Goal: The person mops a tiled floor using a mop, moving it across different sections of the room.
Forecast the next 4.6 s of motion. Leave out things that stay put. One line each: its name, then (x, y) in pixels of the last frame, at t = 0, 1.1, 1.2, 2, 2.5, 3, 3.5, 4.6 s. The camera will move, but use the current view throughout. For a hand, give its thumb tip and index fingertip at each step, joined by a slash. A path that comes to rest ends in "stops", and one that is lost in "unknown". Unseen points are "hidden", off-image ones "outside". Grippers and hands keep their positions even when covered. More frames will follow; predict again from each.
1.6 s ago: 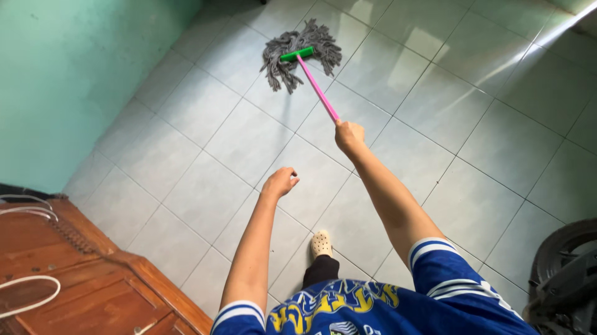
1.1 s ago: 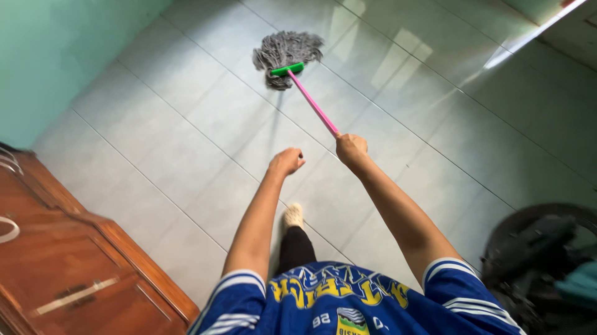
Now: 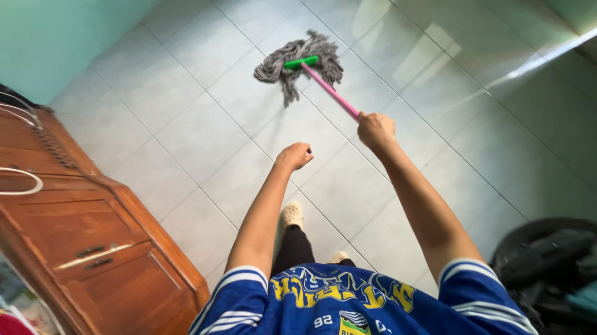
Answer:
string mop with pink handle and green clamp: (304, 66) (289, 98) (283, 123) (276, 111) (272, 36) (256, 76) (241, 167) (243, 50)
left hand: (311, 157)/(307, 153) (294, 185)/(290, 180) (295, 198)/(291, 192) (285, 194)/(281, 188) (259, 154)/(255, 150) (262, 180)/(257, 174) (278, 227)/(274, 221) (253, 179)/(250, 174)
right hand: (365, 122)/(362, 116) (340, 164)/(340, 158) (339, 187)/(339, 178) (330, 173)/(331, 169) (309, 99)/(311, 100) (309, 138)/(311, 136) (313, 229)/(311, 217) (284, 118)/(289, 123)

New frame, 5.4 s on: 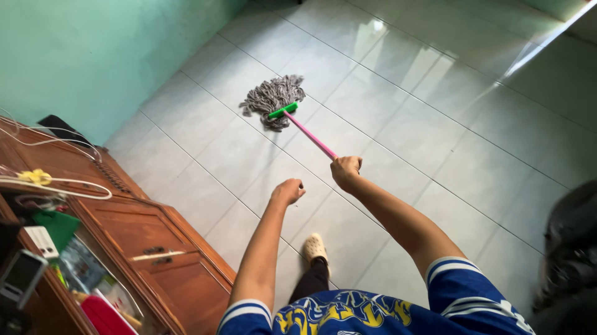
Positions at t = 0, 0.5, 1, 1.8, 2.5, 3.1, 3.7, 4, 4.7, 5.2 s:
string mop with pink handle and green clamp: (285, 114) (308, 212) (307, 195) (322, 86) (328, 176) (337, 191) (373, 83) (378, 81) (372, 169) (367, 164)
left hand: (304, 192)/(300, 187) (339, 247)/(340, 242) (331, 224)/(329, 222) (316, 172)/(313, 171) (321, 229)/(318, 225) (332, 227)/(329, 223) (321, 167)/(319, 166) (329, 159)/(327, 157) (352, 217)/(349, 213) (361, 208)/(358, 205)
right hand: (344, 169)/(341, 161) (356, 286)/(357, 281) (342, 259)/(343, 254) (357, 144)/(359, 143) (370, 250)/(370, 245) (350, 274)/(345, 260) (383, 161)/(382, 146) (389, 163)/(387, 144) (380, 265)/(382, 249) (378, 238)/(380, 234)

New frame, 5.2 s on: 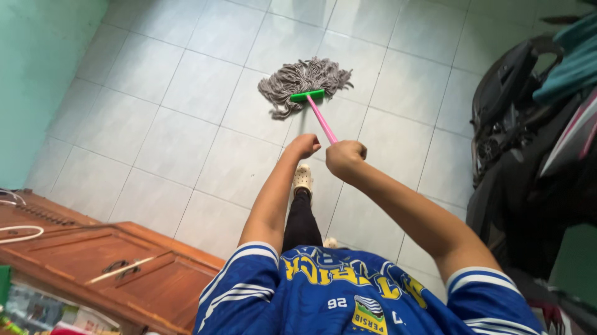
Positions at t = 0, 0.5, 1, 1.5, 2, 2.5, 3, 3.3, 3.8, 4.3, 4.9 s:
string mop with pink handle and green clamp: (309, 99) outside outside (306, 28) (310, 88) outside outside outside (336, 28) (341, 70) outside
left hand: (320, 146)/(317, 145) (299, 85)/(296, 84) (287, 75)/(285, 75) (302, 121)/(300, 120) (306, 138)/(304, 136) (295, 88)/(295, 88) (284, 55)/(284, 56) (288, 61)/(287, 61) (315, 100)/(314, 99) (324, 119)/(323, 117) (326, 63)/(324, 63)
right hand: (341, 163)/(343, 159) (341, 69)/(342, 62) (340, 45)/(350, 63) (336, 116)/(337, 112) (324, 151)/(324, 156) (319, 64)/(324, 65) outside (344, 10)/(349, 10) (353, 94)/(356, 95) (354, 127)/(356, 128) (382, 13)/(387, 14)

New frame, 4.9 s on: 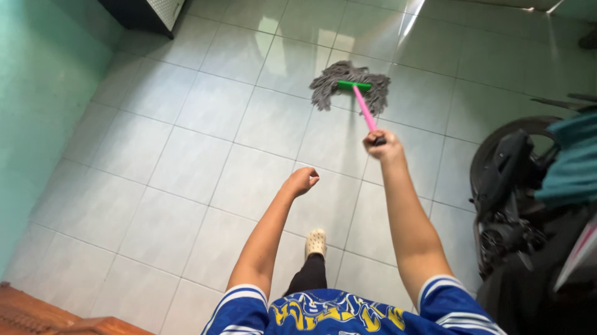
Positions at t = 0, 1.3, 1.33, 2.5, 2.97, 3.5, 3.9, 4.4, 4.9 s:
string mop with pink handle and green clamp: (355, 88) (361, 212) (360, 221) (360, 71) (356, 87) (345, 174) (315, 224) (307, 118) (297, 95)
left hand: (317, 179)/(315, 177) (334, 255)/(334, 241) (336, 260)/(337, 243) (301, 182)/(300, 174) (312, 189)/(311, 183) (340, 258)/(338, 252) (345, 253)/(343, 248) (316, 218)/(314, 215) (299, 216)/(297, 214)
right hand: (373, 131)/(378, 132) (345, 284)/(346, 287) (342, 294)/(343, 297) (398, 152)/(406, 152) (386, 157)/(387, 156) (418, 250)/(417, 247) (413, 285)/(416, 286) (365, 165)/(365, 164) (345, 154)/(346, 151)

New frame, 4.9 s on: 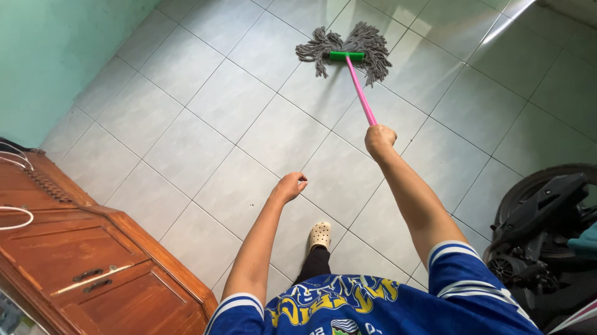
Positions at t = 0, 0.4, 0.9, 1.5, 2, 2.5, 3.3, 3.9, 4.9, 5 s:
string mop with pink handle and green clamp: (348, 60) (326, 113) (284, 239) (279, 146) (280, 62) (278, 73) (246, 279) (226, 256) (230, 146) (229, 163)
left hand: (306, 183)/(305, 181) (302, 218)/(301, 214) (303, 278)/(302, 271) (281, 249)/(280, 244) (261, 210)/(260, 207) (256, 223)/(255, 220) (266, 326)/(265, 317) (252, 305)/(251, 298) (239, 269)/(238, 265) (242, 276)/(240, 271)
right hand: (375, 138)/(376, 136) (370, 192)/(370, 190) (359, 317)/(361, 314) (344, 210)/(346, 209) (325, 123)/(327, 124) (321, 145)/(324, 143) (327, 334)/(330, 329) (296, 300)/(298, 294) (297, 214)/(299, 213) (296, 226)/(298, 225)

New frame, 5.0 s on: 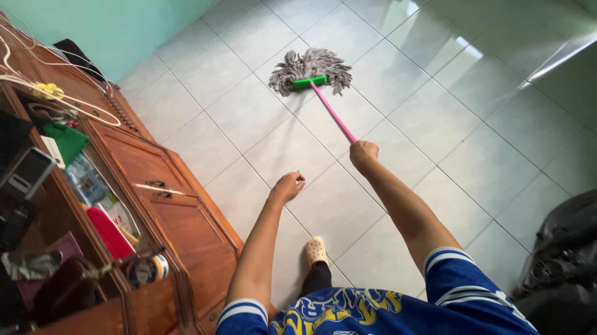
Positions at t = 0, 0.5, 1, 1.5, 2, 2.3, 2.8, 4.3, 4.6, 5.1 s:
string mop with pink handle and green clamp: (312, 85) (289, 168) (269, 199) (277, 106) (264, 74) (255, 82) (252, 141) (220, 108) (224, 111) (258, 160)
left hand: (304, 182)/(301, 180) (308, 228)/(306, 224) (305, 230)/(304, 226) (300, 191)/(298, 188) (286, 183)/(283, 182) (279, 193)/(276, 193) (286, 219)/(284, 215) (250, 208)/(248, 206) (255, 213)/(253, 211) (282, 231)/(279, 228)
right hand: (357, 152)/(358, 154) (351, 235)/(351, 233) (337, 249)/(337, 249) (333, 169)/(333, 167) (300, 142)/(303, 141) (298, 152)/(301, 150) (322, 201)/(321, 194) (287, 163)/(281, 155) (299, 165)/(288, 156) (353, 211)/(338, 197)

